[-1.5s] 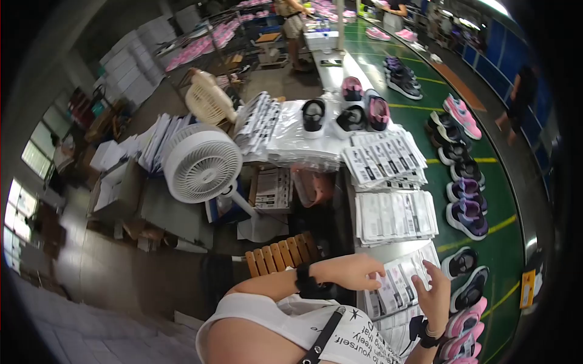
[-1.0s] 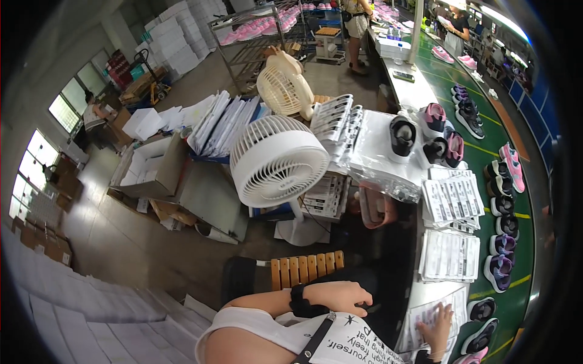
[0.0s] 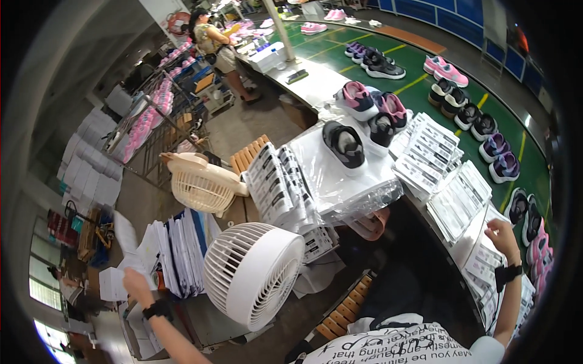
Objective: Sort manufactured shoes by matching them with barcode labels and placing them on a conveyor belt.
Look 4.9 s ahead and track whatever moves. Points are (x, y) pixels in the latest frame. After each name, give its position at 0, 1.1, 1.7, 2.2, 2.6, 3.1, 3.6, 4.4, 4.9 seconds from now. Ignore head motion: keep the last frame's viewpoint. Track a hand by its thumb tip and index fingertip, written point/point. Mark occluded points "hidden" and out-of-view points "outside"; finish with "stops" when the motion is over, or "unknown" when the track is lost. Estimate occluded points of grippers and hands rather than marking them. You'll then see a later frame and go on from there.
banded bundle of barcode sheets: hidden hidden hidden (169, 353) (169, 353) (169, 353) (169, 353) (176, 345) (161, 344)
left hand: (130, 269)/(132, 272) (469, 246)/(451, 248) (496, 299)/(492, 299) outside outside outside outside (186, 356)/(183, 351) (172, 353)/(164, 348)
right hand: (487, 233)/(489, 227) (511, 308)/(509, 303) outside outside outside outside outside/(189, 363) (187, 345)/(182, 338) (167, 349)/(164, 343)

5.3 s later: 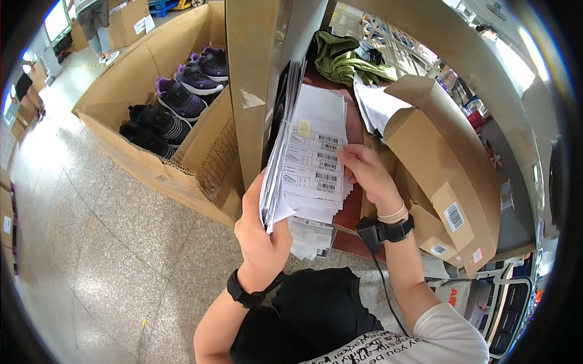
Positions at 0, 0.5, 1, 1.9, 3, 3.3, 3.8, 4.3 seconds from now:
barcode sheet bundle with yellow note: (315, 150) (315, 149) (332, 182) (360, 218) (385, 340) hidden hidden hidden
banded bundle of barcode sheets: (282, 146) (275, 150) (295, 178) (278, 160) (306, 202) hidden hidden hidden
left hand: (275, 210)/(265, 176) (274, 209)/(259, 183) (288, 229)/(275, 207) (275, 216)/(259, 199) (307, 280)/(322, 247) (444, 321)/(462, 250) unknown
right hand: (335, 156)/(338, 151) (339, 161)/(353, 156) (363, 196)/(389, 192) (403, 231)/(384, 200) (428, 323)/(411, 303) unknown

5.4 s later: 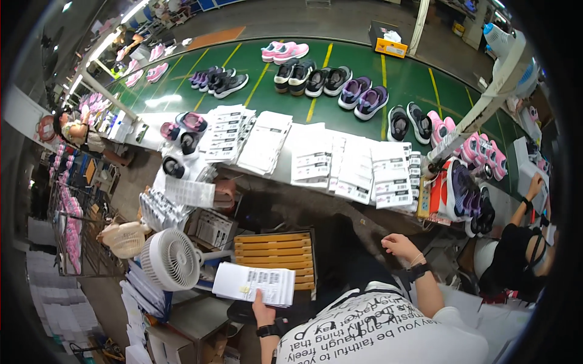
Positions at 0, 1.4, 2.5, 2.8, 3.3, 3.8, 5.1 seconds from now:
purple and black sneaker: (354, 92) (367, 95) (362, 96) (366, 90) (355, 87) (367, 96) (362, 104)
purple and black sneaker: (372, 102) (384, 101) (381, 107) (383, 92) (383, 137) (406, 122) (376, 102)
black striped sneaker: (317, 82) (329, 76) (333, 81) stops
black striped sneaker: (338, 80) (346, 80) (352, 90) stops
left hand: (260, 290)/(261, 284) (336, 95)/(328, 89) (373, 88)/(369, 90) (369, 92)/(365, 87) (362, 87)/(360, 85) (363, 104)/(349, 92) (199, 102)/(196, 96)
right hand: (384, 242)/(384, 243) (356, 116)/(364, 110) (383, 94)/(384, 98) (384, 96)/(385, 94) (403, 143)/(385, 146) (408, 127)/(419, 128) (240, 127)/(247, 112)

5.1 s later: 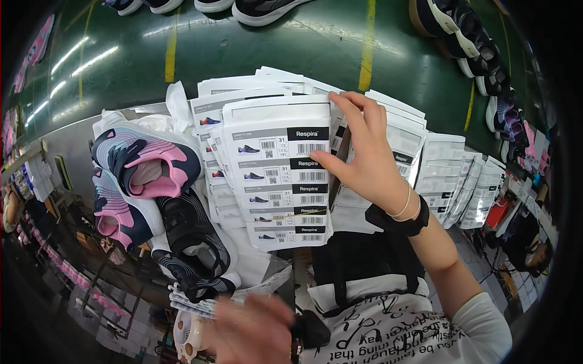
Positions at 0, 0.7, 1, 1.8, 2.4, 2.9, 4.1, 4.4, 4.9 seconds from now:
stack of Respira label sheets: (278, 177) (217, 222) (273, 180) (273, 174) (267, 184) (269, 188) (267, 161) stops
single Respira barcode label: hidden hidden hidden (271, 144) (271, 144) hidden (440, 266) (515, 267) (532, 159)
left hand: outside (224, 280)/(186, 252) (232, 208)/(204, 192) (253, 224)/(244, 197) (263, 226)/(232, 199) (249, 170)/(234, 167) (404, 303)/(410, 253) (510, 276)/(492, 253) (463, 96)/(473, 69)
right hand: (318, 156)/(330, 101) (294, 233)/(293, 159) (294, 150)/(303, 100) (304, 259)/(297, 252) (251, 174)/(244, 142) (241, 162)/(225, 154) (449, 283)/(457, 288) (515, 264)/(524, 244) (540, 172)/(537, 171)

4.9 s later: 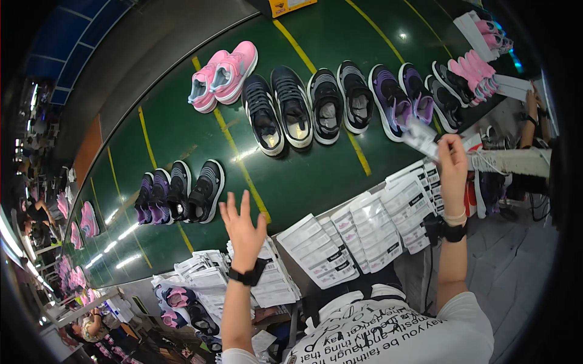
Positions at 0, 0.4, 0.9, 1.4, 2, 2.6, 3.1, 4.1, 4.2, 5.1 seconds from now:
black striped sneaker: (326, 106) (326, 106) (326, 106) (371, 146) (365, 272) (343, 245) (351, 275) (335, 253) (344, 254) (343, 159)
black striped sneaker: (354, 96) (354, 96) (354, 96) (410, 131) (397, 228) (369, 224) (383, 258) (386, 229) (391, 233) (363, 130)
pair of pink sneakers: (222, 76) (222, 76) (222, 77) (189, 128) (194, 147) stops
pair of navy sneakers with white stripes: (278, 110) (278, 110) (278, 110) (278, 110) (243, 158) (266, 173) stops
single Respira barcode label: (422, 138) (421, 100) (405, 82) (437, 91) stops
left hand: (258, 216)/(251, 194) (173, 203)/(172, 185) (231, 98)/(218, 82) (220, 133)/(202, 120) (254, 188)/(238, 185) (348, 271)/(333, 248) (351, 252)/(345, 248) (290, 297)/(303, 262) (309, 278)/(327, 248) (336, 192)/(323, 172)
right hand: (438, 142)/(437, 143) (427, 96)/(432, 100) (393, 105)/(400, 83) (443, 155)/(418, 138) (420, 287)/(414, 244) (380, 258)/(384, 245) (382, 234)/(381, 227) (422, 237)/(392, 225) (417, 235)/(382, 233) (347, 174)/(356, 152)

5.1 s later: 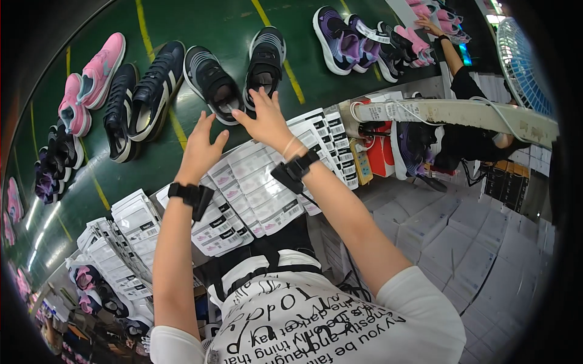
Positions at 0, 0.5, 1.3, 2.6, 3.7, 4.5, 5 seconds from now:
barcode sheet bundle with yellow note: hidden hidden hidden (225, 315) (242, 308) (191, 221) (191, 221)
black striped sneaker: (264, 68) (293, 73) stops
long sheet of small stickers: (166, 318) (166, 318) (166, 318) (166, 318) (166, 318) (163, 322) (159, 333)
left hand: (223, 135)/(210, 112) (198, 215)/(184, 213) (196, 216)/(181, 204) (218, 265)/(210, 261) (249, 300)/(241, 301) (187, 316)/(186, 312) (184, 320)/(182, 316)
right hand: (236, 113)/(253, 92) (257, 209)/(256, 195) (246, 178)/(247, 171) (229, 259)/(218, 251) (235, 297)/(214, 282) (174, 268)/(164, 267) (182, 320)/(179, 321)

